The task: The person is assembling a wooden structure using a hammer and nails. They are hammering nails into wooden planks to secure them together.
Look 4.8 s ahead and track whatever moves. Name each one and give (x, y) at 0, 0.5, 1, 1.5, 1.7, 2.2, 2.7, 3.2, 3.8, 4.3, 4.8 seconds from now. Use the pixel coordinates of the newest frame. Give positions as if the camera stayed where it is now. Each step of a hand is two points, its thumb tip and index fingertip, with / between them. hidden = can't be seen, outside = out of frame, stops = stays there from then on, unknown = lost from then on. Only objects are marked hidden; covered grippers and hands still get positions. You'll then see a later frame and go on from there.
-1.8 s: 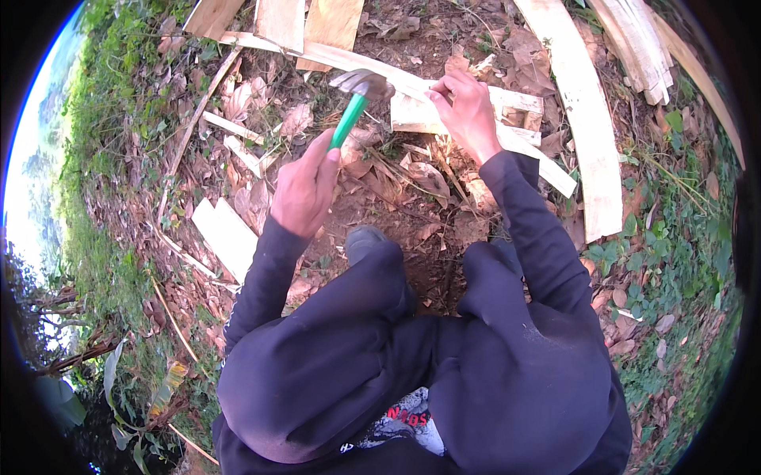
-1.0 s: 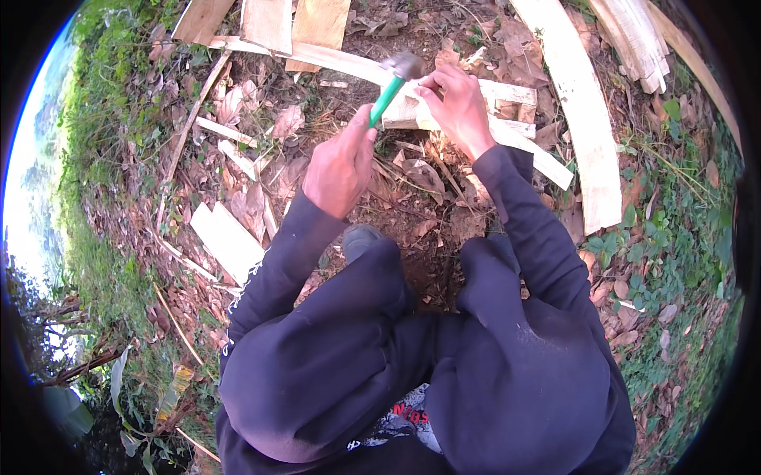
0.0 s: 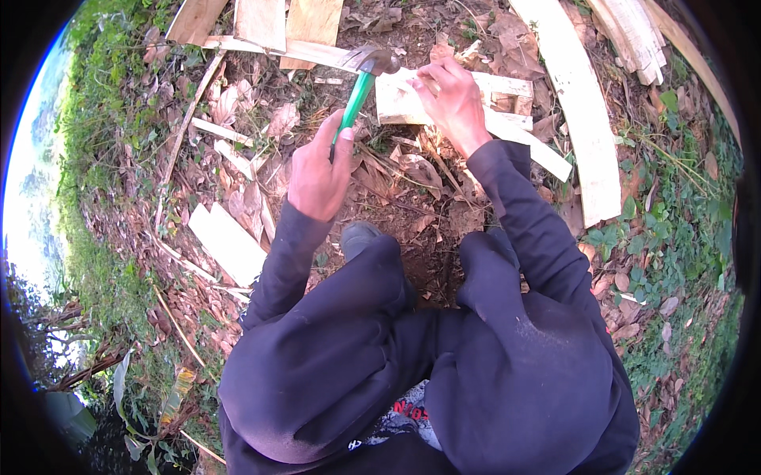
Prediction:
claw hammer with green handle: (354, 104) (376, 96) (370, 96) (373, 88) (383, 94) (388, 104) (379, 98) (359, 87) (356, 133) (351, 123) (365, 109)
long wooden strip with two boards attached: (357, 63) (358, 64) (360, 63) (362, 63) (362, 63) (362, 63) (363, 63) (381, 68) (376, 68) (367, 63) (361, 61)
left hand: (349, 132)/(345, 113) (368, 123)/(362, 100) (371, 128)/(364, 100) (366, 119)/(359, 92) (372, 123)/(365, 95) (373, 128)/(367, 100) (375, 123)/(369, 95) (359, 120)/(350, 92) (351, 153)/(347, 139) (349, 144)/(347, 133) (362, 136)/(356, 117)
right hand: (413, 84)/(424, 78) (415, 83)/(435, 69) (415, 82)/(440, 74) (415, 80)/(441, 74) (415, 81)/(441, 75) (415, 82)/(442, 74) (415, 80)/(442, 74) (416, 83)/(440, 75) (478, 125)/(498, 109) (489, 112)/(518, 132) (494, 109)/(512, 129)

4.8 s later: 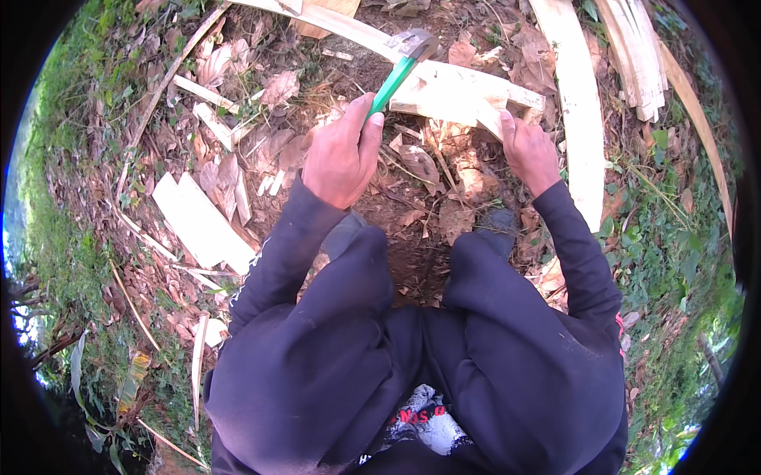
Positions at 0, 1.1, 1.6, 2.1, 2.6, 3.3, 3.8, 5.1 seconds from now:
claw hammer with green handle: (388, 90) (387, 102) (398, 102) (360, 114) (402, 95) (383, 97) (319, 128) hidden
long wooden strip with two boards attached: (375, 40) (379, 43) (385, 46) (386, 48) (390, 52) (386, 47) stops
left hand: (380, 118)/(375, 97) (379, 131)/(375, 109) (383, 128)/(382, 107) (352, 143)/(351, 128) (380, 127)/(379, 102) (365, 125)/(363, 105) (325, 145)/(317, 139) (404, 57)/(395, 61)
right hand: (503, 115)/(513, 136) (499, 119)/(511, 138) (501, 118)/(510, 138) (432, 82)/(451, 70) (435, 84)/(450, 81) (434, 84)/(447, 76) (437, 81)/(436, 75) (444, 78)/(450, 76)

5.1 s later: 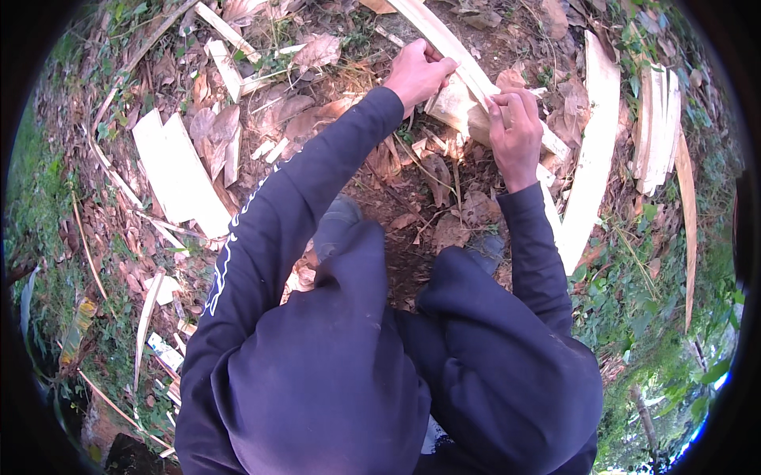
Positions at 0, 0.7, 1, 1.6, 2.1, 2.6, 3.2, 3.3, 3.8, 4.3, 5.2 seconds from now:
long wooden strip with two boards attached: (446, 45) (445, 40) (449, 48) (450, 50) (451, 49) (412, 14) (401, 5) (401, 3) (375, 20) (364, 30) (367, 56)
left hand: (456, 63)/(443, 63) (458, 61)/(443, 63) (458, 62)/(441, 62) (458, 61)/(442, 63) (456, 61)/(442, 62) (428, 77)/(416, 78) outside outside outside outside outside
right hand: (491, 101)/(498, 101) (503, 90)/(501, 82) (501, 89)/(500, 83) (496, 91)/(495, 84) (497, 90)/(496, 84) (497, 94)/(497, 89) (517, 130)/(518, 126) (516, 130)/(516, 127) (512, 163)/(506, 158) (481, 195)/(483, 191) (496, 197)/(499, 191)

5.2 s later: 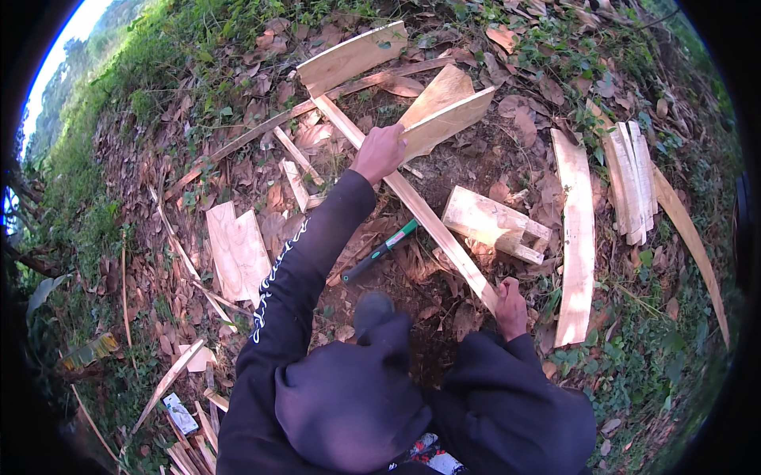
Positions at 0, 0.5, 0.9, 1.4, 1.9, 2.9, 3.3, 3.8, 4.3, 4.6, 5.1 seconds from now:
long wooden strip with two boards attached: (398, 186) (402, 189) (398, 184) (399, 186) (396, 181) (409, 156) (426, 110) (481, 58) (424, 118) (437, 132) (440, 137)
left hand: (406, 141)/(400, 133) (397, 134)/(380, 113) (351, 233)/(347, 226) (436, 287)/(441, 281) (356, 255)/(358, 257) (365, 165)/(381, 172) (350, 82)/(364, 82) (367, 5)/(378, 10) (353, 76)/(355, 84) (363, 125)/(358, 123) (341, 227)/(339, 226)
right hand: (502, 286)/(504, 282) (504, 278)/(504, 276) (471, 257)/(471, 248) (448, 294)/(448, 287) (476, 289)/(484, 268) (516, 277)/(528, 269) (555, 262)/(570, 252) (622, 298)/(615, 305) (565, 244)/(554, 255) (542, 235)/(536, 243) (534, 232)/(539, 239)

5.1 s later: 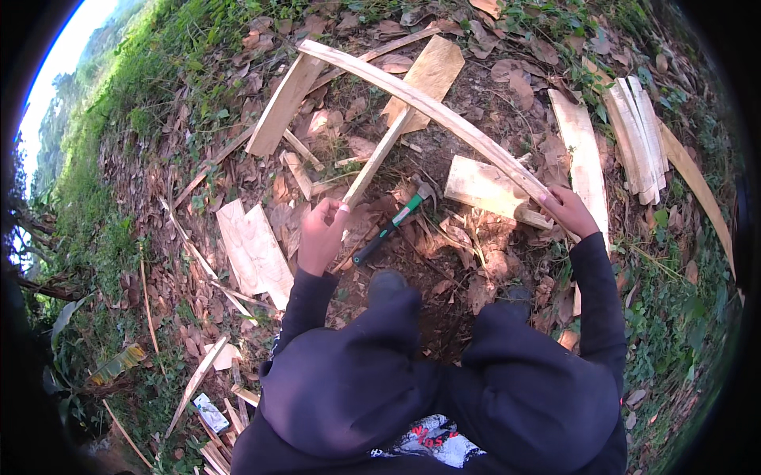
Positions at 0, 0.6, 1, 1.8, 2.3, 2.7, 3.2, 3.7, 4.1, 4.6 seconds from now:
long wooden strip with two boards attached: (433, 109) (436, 113) (457, 129) (457, 129) (457, 129) (461, 131) (446, 120) (430, 103) (433, 97) (423, 103)
short wide plank with notched end: (269, 255) (269, 255) (269, 255) (269, 255) (269, 255) (269, 255) (273, 261) (262, 246) (252, 204) (238, 119)
left hand: (343, 210)/(341, 209) (374, 257)/(380, 244) (409, 272)/(410, 270) (271, 294)/(267, 300) (279, 296)/(271, 302) (280, 297)/(268, 302) (274, 283)/(265, 286) (270, 273)/(267, 276) (263, 245)/(257, 247) (257, 190)/(256, 183)
right hand: (541, 196)/(547, 203) (559, 204)/(565, 198) (511, 261)/(515, 266) (605, 266)/(598, 262) (595, 257)/(596, 253) (595, 242)/(602, 236) (562, 220)/(568, 212) (550, 213)/(558, 199) (559, 214)/(565, 203) (550, 217)/(559, 201)

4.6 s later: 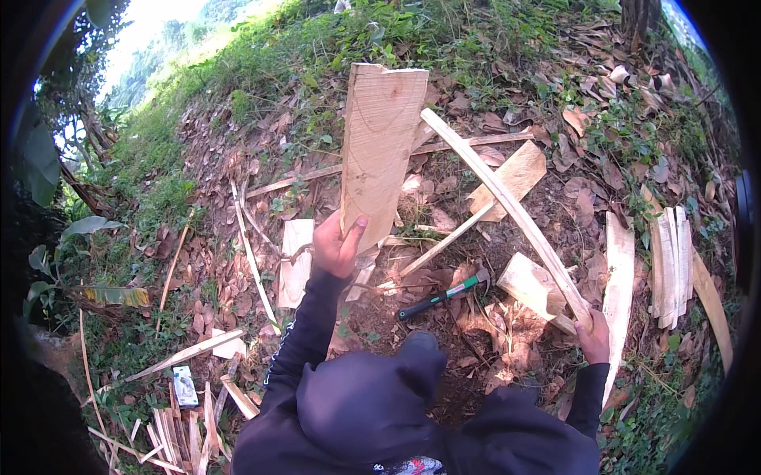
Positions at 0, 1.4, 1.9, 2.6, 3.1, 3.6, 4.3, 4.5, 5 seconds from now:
long wooden strip with two boards attached: (505, 198) (526, 220) stops
short wide plank with notched end: (377, 157) (533, 305) (529, 308) (501, 317) stops
left hand: (361, 220)/(360, 214) (500, 336)/(509, 327) (502, 342)/(512, 337) (472, 332)/(480, 331) (476, 339)/(470, 337) (476, 349)/(465, 343) stops
right hand: (578, 324)/(590, 312) (531, 313)/(547, 314) (527, 313)/(543, 315) (527, 313)/(528, 308) (520, 325)/(519, 317) (499, 331)/(494, 326) (490, 332)/(489, 325) stops

